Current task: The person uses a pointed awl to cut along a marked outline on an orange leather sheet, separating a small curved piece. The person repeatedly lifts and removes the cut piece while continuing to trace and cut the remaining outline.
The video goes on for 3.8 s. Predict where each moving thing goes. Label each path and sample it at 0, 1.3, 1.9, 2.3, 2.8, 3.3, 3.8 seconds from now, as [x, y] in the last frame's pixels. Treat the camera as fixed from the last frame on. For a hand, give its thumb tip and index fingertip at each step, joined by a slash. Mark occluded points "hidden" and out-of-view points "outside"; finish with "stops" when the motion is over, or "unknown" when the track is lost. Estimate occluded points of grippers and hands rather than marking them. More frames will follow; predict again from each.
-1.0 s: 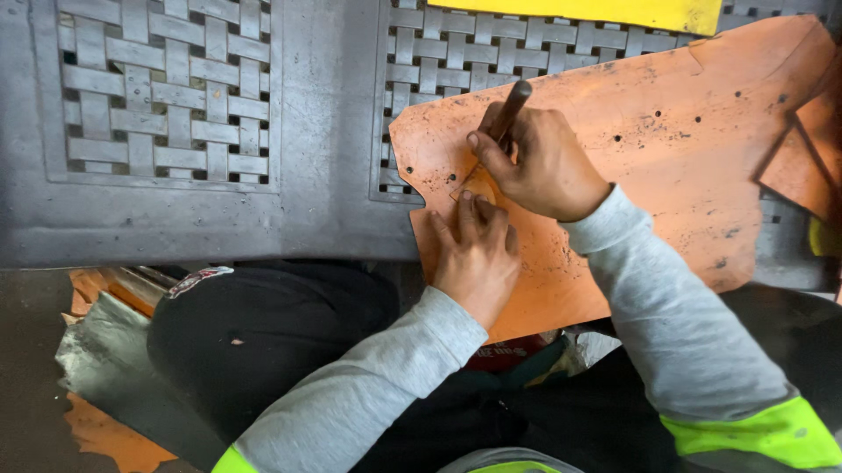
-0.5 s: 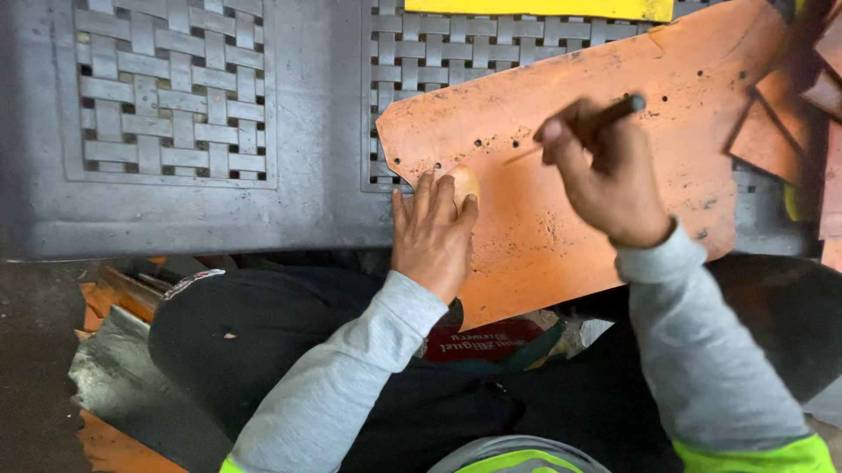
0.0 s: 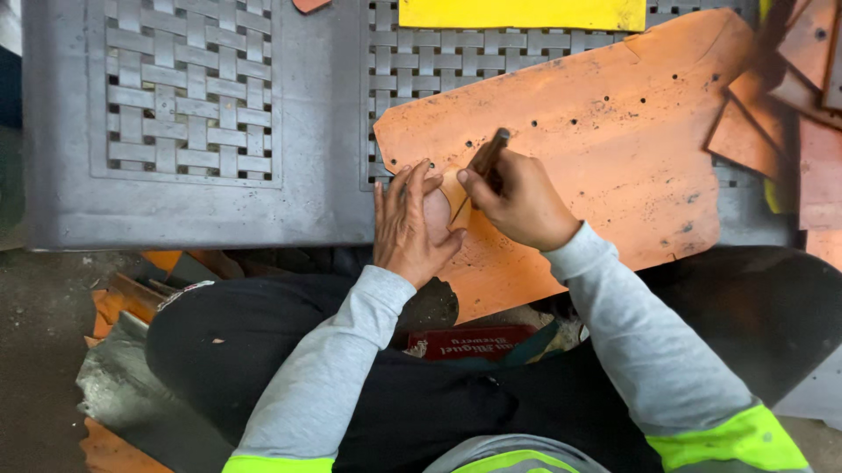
awl with dark wooden handle: [483, 167] [440, 200] [589, 192] [588, 184] [570, 191] [570, 185] [586, 179]
small curved orange piece: [453, 197] [437, 218] [450, 195] [442, 189] [457, 167] [537, 173] [548, 168]
left hand: [461, 234]/[422, 158] [460, 240]/[417, 169] [459, 230]/[437, 177] [431, 236]/[423, 207] [439, 184]/[435, 173] [510, 246]/[491, 179] [526, 281]/[515, 213]
right hand: [464, 176]/[479, 186] [431, 195]/[428, 189] [576, 186]/[570, 172] [572, 175]/[567, 166] [556, 184]/[552, 172] [554, 190]/[545, 156] [572, 171]/[563, 155]

